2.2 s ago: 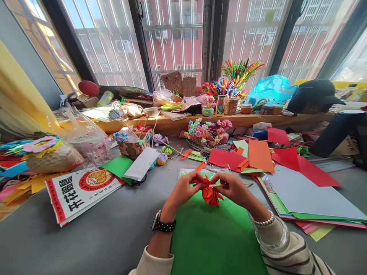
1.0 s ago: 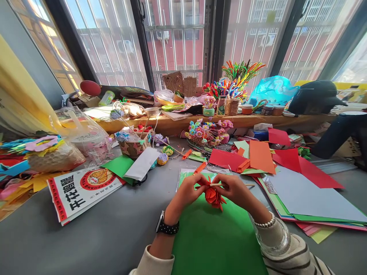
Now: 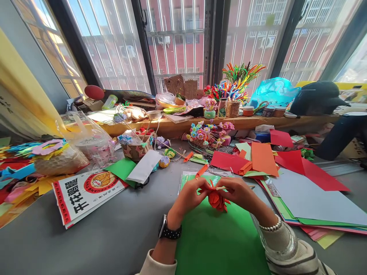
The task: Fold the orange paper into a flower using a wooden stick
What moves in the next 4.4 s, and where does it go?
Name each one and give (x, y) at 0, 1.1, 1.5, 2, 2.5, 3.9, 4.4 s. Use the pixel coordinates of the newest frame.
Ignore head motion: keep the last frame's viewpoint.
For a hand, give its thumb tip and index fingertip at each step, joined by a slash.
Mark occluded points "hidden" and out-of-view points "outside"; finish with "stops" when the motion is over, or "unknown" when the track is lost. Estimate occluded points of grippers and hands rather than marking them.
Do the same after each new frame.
orange paper flower: (217, 198) (212, 188) (212, 183) (210, 186) (211, 189) (209, 184) (208, 185)
thin wooden stick: (221, 188) (225, 188) (228, 184) (225, 182) (227, 186) (225, 191) (228, 197)
left hand: (210, 190)/(211, 192) (208, 182)/(205, 172) (217, 193)/(212, 182) (218, 197)/(216, 179) (218, 197)/(216, 178) (220, 201)/(217, 177) (217, 205)/(215, 174)
right hand: (216, 189)/(217, 193) (218, 185)/(215, 184) (221, 182)/(220, 180) (220, 185)/(216, 183) stops

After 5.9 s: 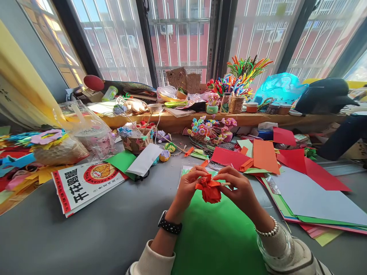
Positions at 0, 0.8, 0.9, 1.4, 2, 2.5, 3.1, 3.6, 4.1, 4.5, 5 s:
orange paper flower: (210, 189) (204, 174) (209, 175) (213, 167) (211, 172) (205, 172) (206, 170) (208, 171) (208, 175) (210, 177) (211, 177)
thin wooden stick: (226, 184) (231, 176) (227, 177) hidden hidden hidden (220, 178) (223, 176) (224, 180) stops
left hand: (207, 178)/(209, 178) (202, 178)/(208, 172) (204, 181)/(212, 174) (209, 179)/(212, 173) (209, 178)/(204, 173) (218, 187)/(200, 156) (216, 184)/(194, 155) (216, 182)/(203, 163) (215, 183)/(209, 167) (216, 185)/(211, 171) (215, 181)/(212, 171)
right hand: (217, 183)/(212, 180) (222, 176)/(220, 175) (218, 179)/(218, 176) (225, 174)/(222, 174) (222, 178)/(216, 178) (220, 180)/(215, 182) (219, 178)/(217, 179) (219, 174)/(219, 177) (220, 176)/(220, 181) stops

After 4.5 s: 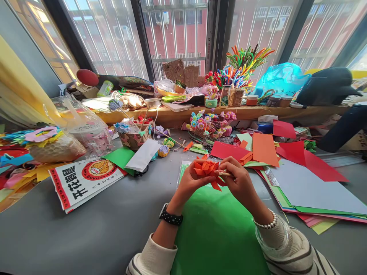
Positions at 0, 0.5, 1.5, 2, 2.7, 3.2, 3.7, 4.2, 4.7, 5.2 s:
orange paper flower: (209, 171) (210, 171) (214, 167) (212, 175) (210, 187) (207, 180) (211, 170) (214, 172) stops
thin wooden stick: (222, 173) (225, 172) (230, 170) (227, 166) (224, 177) (221, 176) (225, 169) stops
left hand: (215, 179)/(209, 165) (214, 175)/(210, 165) (209, 170)/(205, 160) (206, 170)/(208, 170) (209, 175)/(210, 178) (208, 171)/(212, 172) (212, 175)/(205, 153) (205, 169)/(208, 156) (207, 172)/(211, 160) (207, 173)/(211, 161)
right hand: (219, 170)/(219, 175) (218, 168)/(220, 173) (220, 167)/(223, 170) (222, 168)/(219, 168) (215, 180)/(210, 179) (216, 175)/(212, 176) (219, 169)/(218, 169) (219, 170)/(217, 170) (219, 169)/(218, 172) (219, 170)/(224, 177)

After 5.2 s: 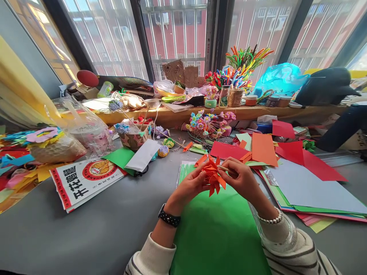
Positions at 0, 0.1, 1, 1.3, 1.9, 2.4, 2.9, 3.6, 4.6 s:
orange paper flower: (213, 175) (213, 175) (214, 175) (214, 176) (213, 176) (213, 176) (213, 177) (213, 166) (206, 166)
thin wooden stick: (224, 168) (224, 168) (223, 168) (222, 169) (222, 169) (222, 171) (223, 172) (226, 163) (219, 183)
left hand: (206, 173)/(210, 161) (206, 174)/(211, 162) (211, 177)/(213, 162) (211, 177)/(214, 166) (213, 181)/(215, 169) (212, 179)/(214, 169) (213, 181)/(214, 169) (207, 173)/(208, 162) (202, 167)/(203, 169)
right hand: (218, 170)/(223, 176) (218, 170)/(222, 176) (219, 170)/(224, 176) (219, 172)/(226, 177) (219, 172)/(220, 176) (219, 173)/(223, 179) (219, 175)/(222, 180) (222, 166)/(226, 170) (214, 176)/(213, 179)

